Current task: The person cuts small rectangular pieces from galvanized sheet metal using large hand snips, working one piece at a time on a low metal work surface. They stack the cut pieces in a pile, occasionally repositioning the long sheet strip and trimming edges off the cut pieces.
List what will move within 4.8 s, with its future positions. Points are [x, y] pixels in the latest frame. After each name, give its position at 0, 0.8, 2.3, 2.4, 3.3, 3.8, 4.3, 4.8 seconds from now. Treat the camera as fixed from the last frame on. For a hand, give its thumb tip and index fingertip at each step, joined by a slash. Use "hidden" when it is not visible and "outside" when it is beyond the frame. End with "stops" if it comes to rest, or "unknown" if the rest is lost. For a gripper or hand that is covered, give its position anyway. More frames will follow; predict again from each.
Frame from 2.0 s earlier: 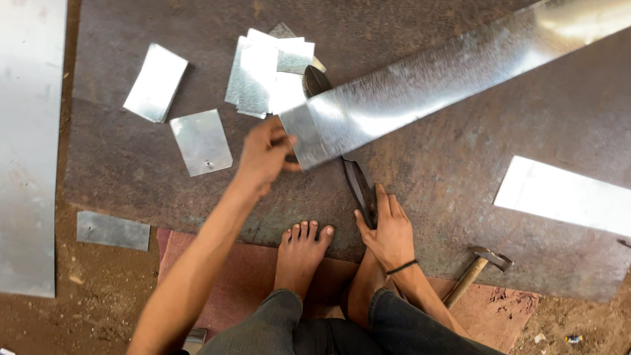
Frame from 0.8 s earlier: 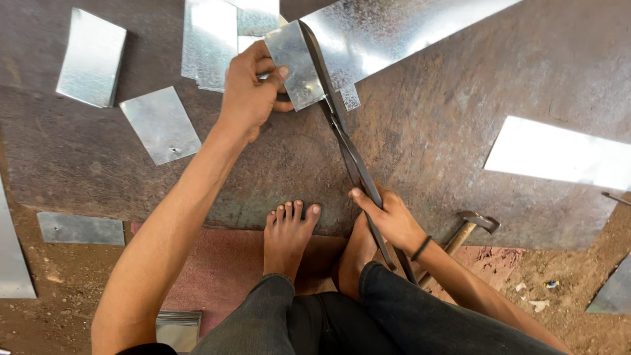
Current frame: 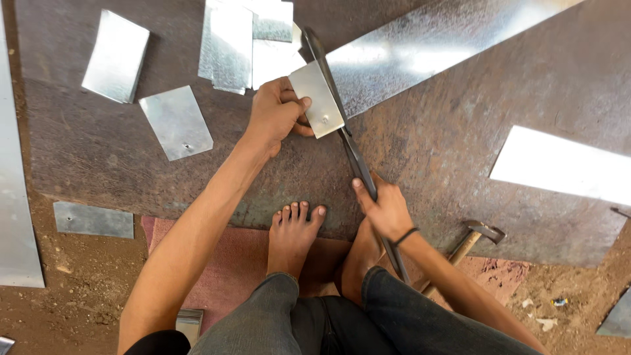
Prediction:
large black hand snips: [347, 140] [331, 133] [349, 145] [353, 138] [352, 132] [354, 150] [339, 154] [334, 161]
long galvanized metal strip: [449, 35] [502, 12] outside [443, 4] [419, 32] [462, 46] [466, 39] [493, 27]
small metal template with punched hole: [317, 99] [208, 50] [278, 19] [294, 51] [307, 71] [319, 112] [245, 60] [216, 57]
small rectangular metal piece: hidden [229, 65] [234, 51] [234, 51] [234, 51] [234, 51] hidden hidden
left hand: [309, 100]/[308, 93] [205, 63]/[196, 40] [265, 15]/[262, 1] [281, 51]/[282, 42] [300, 71]/[300, 63] [309, 114]/[308, 104] [235, 65]/[233, 41] [209, 64]/[202, 40]
right hand: [356, 180]/[363, 187] [363, 110]/[353, 41] [368, 192]/[369, 180] [367, 184]/[369, 178] [355, 171]/[367, 182] [357, 175]/[354, 183] [351, 187]/[372, 186] [369, 123]/[357, 41]

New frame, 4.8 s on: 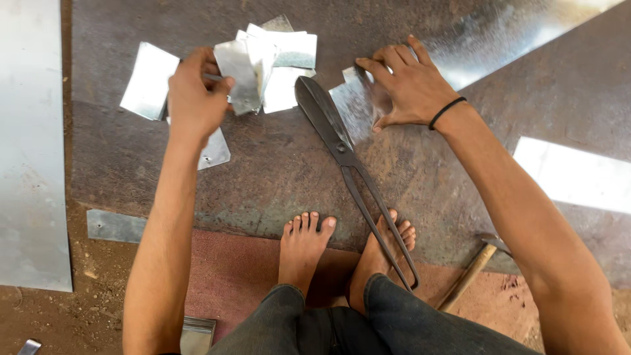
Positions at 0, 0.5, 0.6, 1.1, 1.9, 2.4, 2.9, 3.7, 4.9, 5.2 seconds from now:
large black hand snips: [344, 156] [344, 156] [344, 156] [344, 156] [339, 164] [357, 154] [342, 124] [338, 129] [291, 160] [291, 160]
long galvanized metal strip: [488, 41] [478, 50] [483, 52] [449, 64] [454, 54] [427, 31] [420, 39] [437, 31] [487, 11] outside
small metal template with punched hole: [236, 76] [279, 151] [280, 149] [282, 156] [300, 137] [303, 73] [313, 81] [310, 87] [229, 69] [226, 86]
left hand: [229, 82]/[224, 62] [270, 156]/[272, 139] [271, 154]/[273, 137] [277, 160]/[274, 149] [294, 137]/[297, 128] [295, 71]/[289, 71] [303, 80]/[303, 78] [298, 83]/[302, 79] [217, 67]/[211, 46] [217, 88]/[206, 73]
right hand: [375, 134]/[362, 59] [359, 104]/[361, 38] [347, 111]/[349, 36] [346, 176]/[361, 147] [356, 204]/[374, 173] [381, 213]/[379, 196] [368, 191]/[368, 175] [358, 196]/[359, 193] [371, 174]/[384, 161] [362, 128]/[354, 49]

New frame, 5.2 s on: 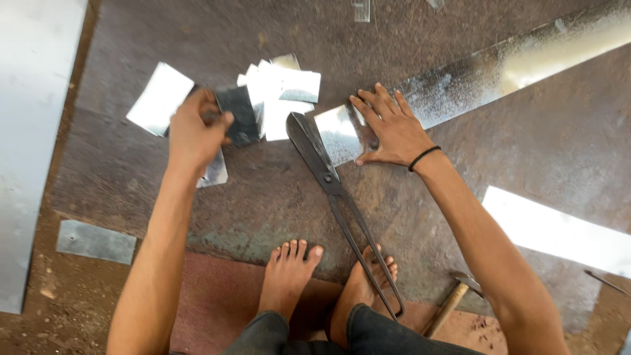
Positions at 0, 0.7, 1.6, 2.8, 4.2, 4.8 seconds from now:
long galvanized metal strip: [488, 77] [437, 112] [433, 118] [422, 117] [415, 125] [414, 122]
small metal template with punched hole: [237, 115] [246, 147] [293, 180] stops
left hand: [228, 116]/[219, 102] [238, 155]/[233, 146] [281, 183]/[277, 169] [284, 182]/[286, 172] [281, 188]/[284, 172] [286, 183]/[287, 170]
right hand: [356, 166]/[355, 98] [303, 163]/[304, 150] [310, 211]/[304, 179] [309, 210]/[303, 173] [310, 207]/[300, 188] [309, 209]/[300, 188]

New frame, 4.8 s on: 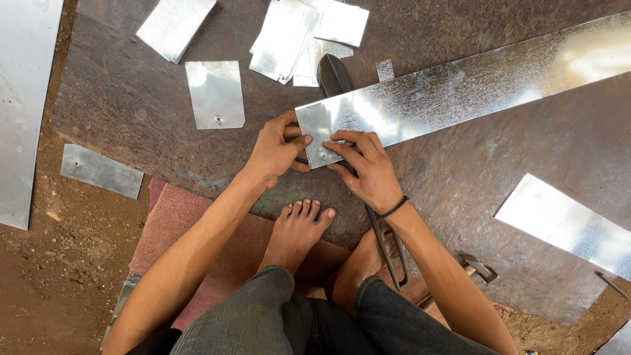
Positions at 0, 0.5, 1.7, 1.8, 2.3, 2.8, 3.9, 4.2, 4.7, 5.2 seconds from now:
large black hand snips: [355, 172] [367, 150] [382, 133] [382, 136] [380, 137] [375, 146] [376, 144] [380, 161] [376, 146] [374, 147]
long galvanized metal strip: [478, 86] [493, 50] [491, 57] [485, 59] [472, 62] [470, 61] [547, 54] [545, 65] stops
small metal template with punched hole: [318, 136] [338, 63] [357, 62] [356, 63] [358, 64] [353, 67] [355, 102] [361, 130] [337, 123] [338, 128]
left hand: [309, 138]/[312, 123] [327, 68]/[326, 48] [346, 62]/[349, 50] [345, 64]/[348, 50] [348, 68]/[354, 52] [345, 69]/[348, 52] [347, 106]/[350, 91] [352, 134]/[355, 123] [332, 125]/[337, 109] [331, 128]/[333, 123]
right hand: [332, 170]/[326, 146] [376, 216]/[392, 192] [395, 209]/[389, 186] [394, 211]/[389, 188] [393, 212]/[385, 190] [377, 205]/[374, 204] [377, 197]/[370, 193] [390, 214]/[382, 221] [395, 213]/[382, 200] [389, 210]/[373, 207]

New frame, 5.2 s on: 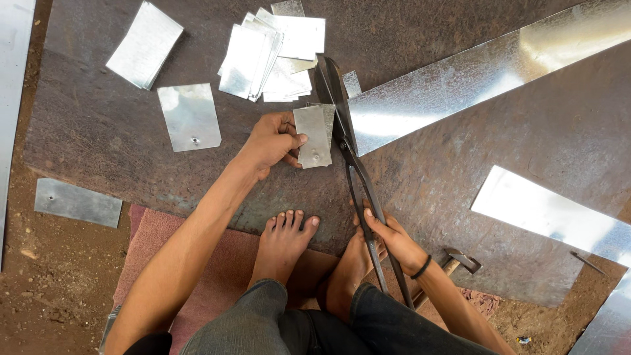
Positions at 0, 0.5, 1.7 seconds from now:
large black hand snips: [348, 152] [338, 167] [347, 192]
small metal template with punched hole: [312, 137] [281, 78] [329, 154]
small rectangular metal piece: [327, 130] [293, 85] [422, 144]
left hand: [305, 138]/[306, 133] [280, 94]/[269, 80] [323, 171]/[324, 143]
right hand: [368, 211]/[353, 210] [355, 217]/[370, 209] [440, 157]/[442, 147]

